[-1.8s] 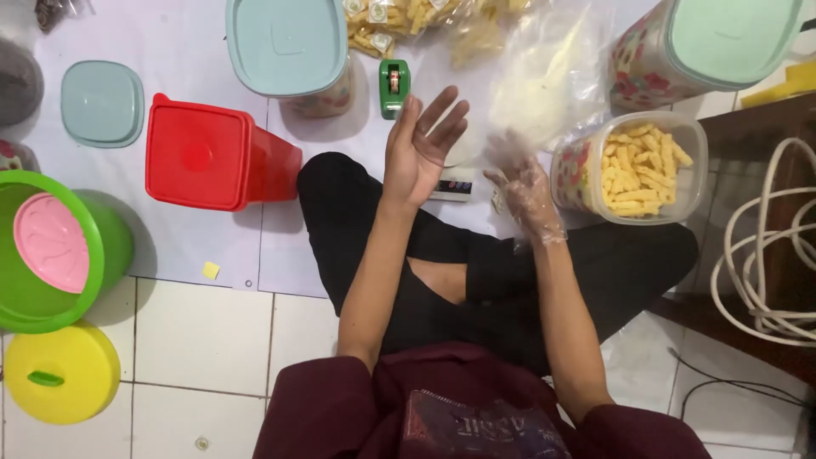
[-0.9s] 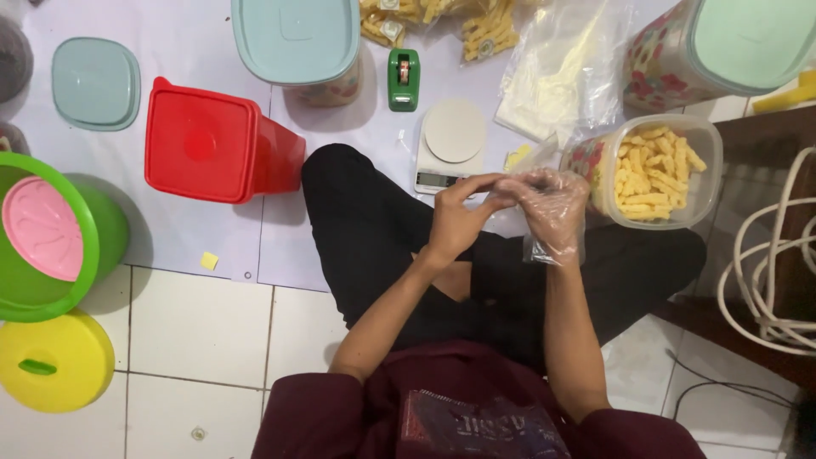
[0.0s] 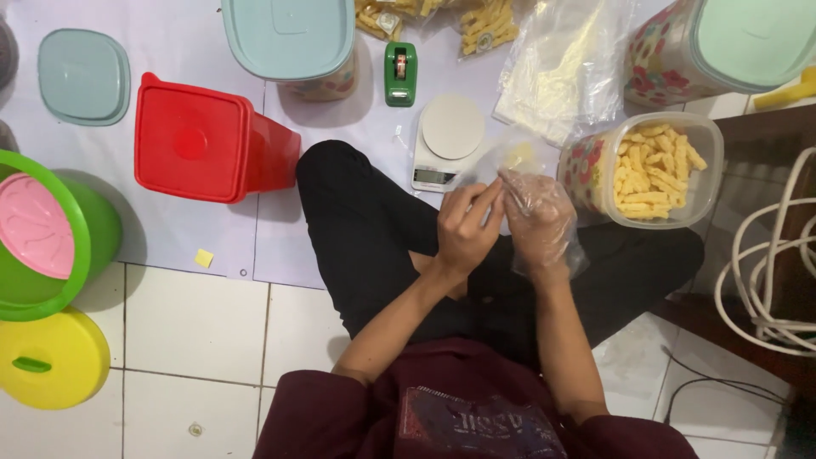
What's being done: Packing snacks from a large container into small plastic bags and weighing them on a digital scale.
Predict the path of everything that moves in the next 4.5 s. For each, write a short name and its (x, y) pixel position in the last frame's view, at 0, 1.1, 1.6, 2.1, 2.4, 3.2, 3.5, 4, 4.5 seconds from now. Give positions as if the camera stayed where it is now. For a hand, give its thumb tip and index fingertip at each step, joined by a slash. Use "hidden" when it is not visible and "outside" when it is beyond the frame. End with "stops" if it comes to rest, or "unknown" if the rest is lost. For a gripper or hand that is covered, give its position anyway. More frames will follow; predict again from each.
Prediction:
small clear plastic bag: (497, 163) (493, 187) (489, 204) (484, 194) (471, 194) stops
bunch of yellow snack sticks: hidden hidden hidden hidden hidden hidden (695, 151) (526, 189) (470, 184)
left hand: (500, 189)/(502, 177) (512, 221)/(492, 143) (497, 209)/(489, 163) (486, 201)/(470, 158) (482, 196)/(457, 151) (477, 191)/(456, 146) (477, 194)/(459, 150) (486, 202)/(466, 153) (489, 201)/(468, 155)
right hand: (496, 180)/(502, 183) (495, 198)/(510, 177) (500, 212)/(504, 212) (665, 190)/(660, 159) (636, 193)/(676, 142) (675, 180)/(678, 175) (689, 182)/(706, 154) (543, 215)/(547, 205) (524, 210)/(521, 206)

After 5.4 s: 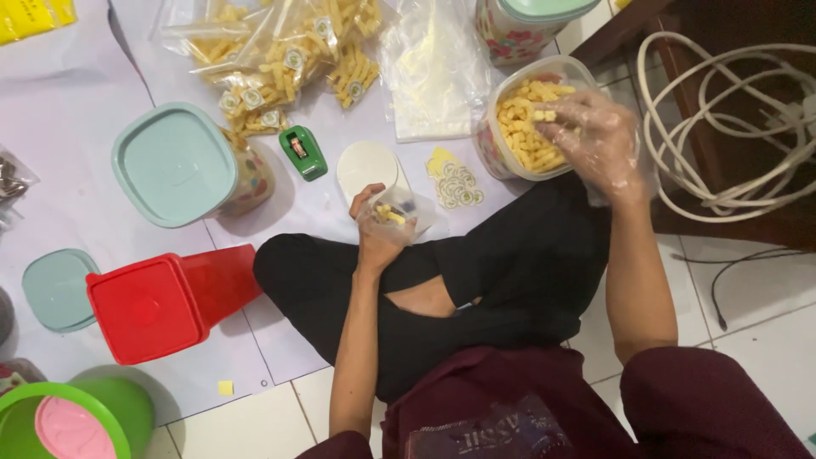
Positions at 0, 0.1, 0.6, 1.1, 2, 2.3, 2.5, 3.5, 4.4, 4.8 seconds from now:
small clear plastic bag: (399, 214) (403, 216) (396, 213) (397, 213) (399, 211) (396, 217) (399, 221) (428, 203) (422, 189) (426, 198)
bunch of yellow snack sticks: (543, 115) (517, 135) (394, 220) hidden hidden hidden hidden hidden hidden hidden
bunch of yellow snack sticks: hidden hidden hidden hidden (451, 171) (382, 210) (388, 212) hidden hidden hidden
left hand: (413, 223)/(381, 192) (418, 225)/(393, 198) (420, 222)/(381, 194) (418, 219)/(391, 196) (412, 216)/(386, 195) (414, 219)/(370, 192) (418, 220)/(380, 196) (368, 187)/(377, 155) (412, 219)/(382, 159) (399, 226)/(391, 174)
right hand: (539, 134)/(542, 110) (513, 148)/(527, 123) (410, 227)/(414, 213) (526, 139)/(541, 109) (476, 178)/(470, 162) (431, 206)/(415, 205) (417, 229)/(420, 226) (422, 226)/(396, 183) (416, 200)/(406, 183) (501, 188)/(484, 185)

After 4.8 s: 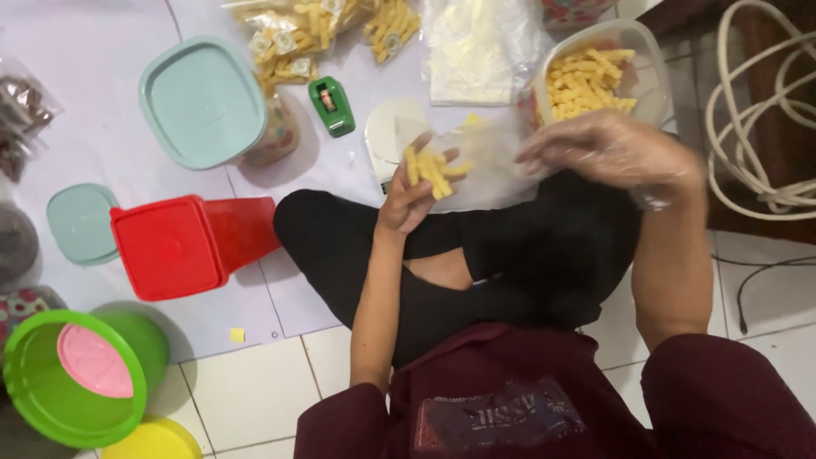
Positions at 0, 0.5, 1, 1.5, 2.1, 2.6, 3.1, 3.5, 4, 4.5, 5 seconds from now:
small clear plastic bag: (462, 163) (446, 150) (444, 152) (447, 154) (458, 166) (457, 151) (451, 148) (449, 148) (450, 148) (455, 152) (458, 158)
bunch of yellow snack sticks: hidden hidden hidden (610, 78) (448, 166) hidden hidden hidden hidden hidden hidden
bunch of yellow snack sticks: hidden hidden hidden hidden hidden hidden hidden hidden (617, 110) (476, 136) (435, 157)
left hand: (430, 190)/(427, 135) (414, 178)/(410, 134) (415, 178)/(409, 135) (419, 179)/(412, 135) (436, 192)/(426, 140) (431, 187)/(427, 135) (427, 183)/(421, 134) (428, 184)/(422, 134) (429, 183)/(423, 134) (439, 188)/(427, 131) (442, 191)/(434, 135)
right hand: (549, 155)/(529, 151) (570, 134)/(565, 97) (590, 138)/(580, 106) (612, 107)/(616, 83) (487, 176)/(465, 164) (550, 132)/(532, 122) (612, 134)/(610, 113) (612, 133)/(606, 112) (637, 116)/(645, 103) (485, 152)/(502, 138) (475, 172)/(450, 150)

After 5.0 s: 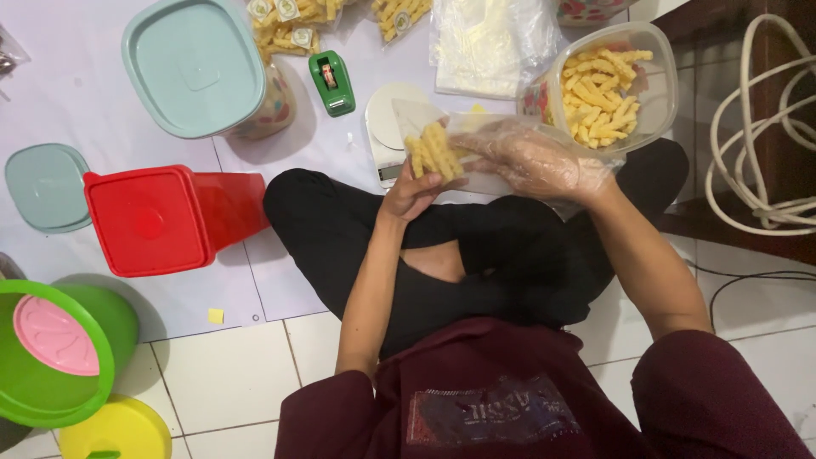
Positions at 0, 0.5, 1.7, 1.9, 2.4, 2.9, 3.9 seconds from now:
small clear plastic bag: (459, 148) (432, 117) (395, 94) (395, 94) (395, 94) (395, 94) (395, 109)
left hand: (442, 180)/(437, 122) (416, 152)/(418, 132) (364, 121)/(361, 114) (356, 117)/(353, 111) (354, 118)/(354, 114) (357, 118)/(356, 115) (352, 129)/(377, 111)
right hand: (482, 164)/(457, 139) (516, 150)/(538, 94) (424, 84)/(424, 71) (432, 81)/(438, 63) (446, 88)/(447, 76) (441, 91)/(446, 72) (441, 151)/(450, 135)

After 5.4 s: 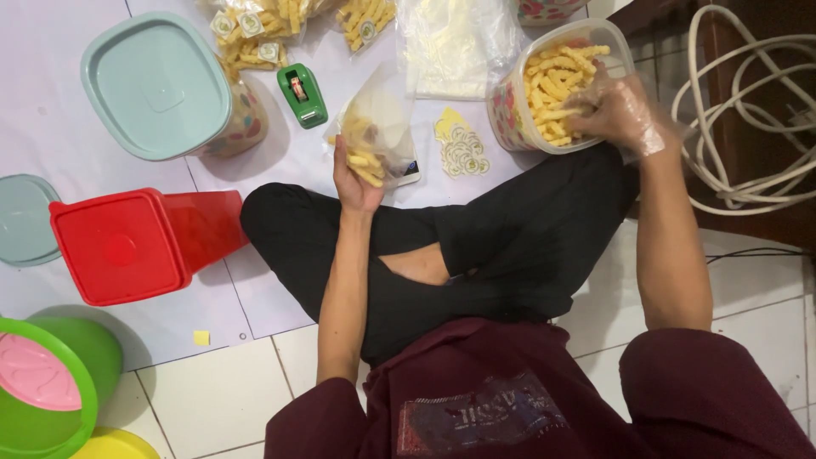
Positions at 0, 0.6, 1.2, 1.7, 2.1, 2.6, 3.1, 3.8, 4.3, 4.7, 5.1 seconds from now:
small clear plastic bag: (374, 128) (375, 128) (409, 139) (420, 141) (434, 148) (368, 112) stops
bunch of yellow snack sticks: (558, 113) (556, 122) (460, 126) (412, 162) (399, 173) hidden hidden hidden hidden hidden hidden
left hand: (339, 141)/(359, 123) (342, 141)/(362, 121) (351, 138)/(386, 120) (356, 135)/(393, 117) (382, 161)/(384, 112) (346, 144)/(333, 108) (330, 133)/(334, 122) (328, 131)/(326, 126) (328, 132)/(328, 129) (330, 131)/(329, 129) (339, 134)/(339, 130)
right hand: (579, 123)/(573, 97) (578, 131)/(569, 104) (490, 121)/(474, 107) (434, 170)/(433, 150) (448, 179)/(432, 179) (450, 124)/(457, 67) (397, 106)/(395, 99) (410, 91)/(413, 80) (414, 92)/(415, 86) (412, 93)/(414, 87) (405, 98)/(408, 91)

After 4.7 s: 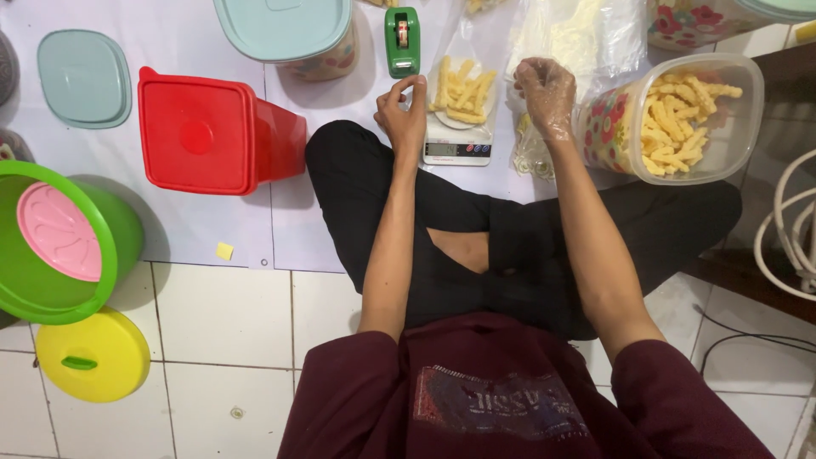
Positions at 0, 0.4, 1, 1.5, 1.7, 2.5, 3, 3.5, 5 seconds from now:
small clear plastic bag: (465, 74) (465, 74) (438, 61) (457, 81) (462, 82) (463, 83) (467, 86) (503, 108) (467, 69)
left hand: (424, 84)/(421, 82) (429, 91)/(427, 87) (402, 84)/(422, 61) (414, 86)/(439, 82) (419, 85)/(444, 79) (420, 86)/(445, 80) (423, 86)/(449, 78) (449, 93)/(469, 83) (422, 85)/(415, 77)
right hand: (521, 69)/(523, 63) (510, 72)/(513, 67) (496, 90)/(500, 80) (688, 120)/(691, 100) (711, 110)/(717, 84) (720, 97)/(727, 92) (704, 105)/(717, 99) (583, 124)/(596, 93) (507, 65)/(518, 50)

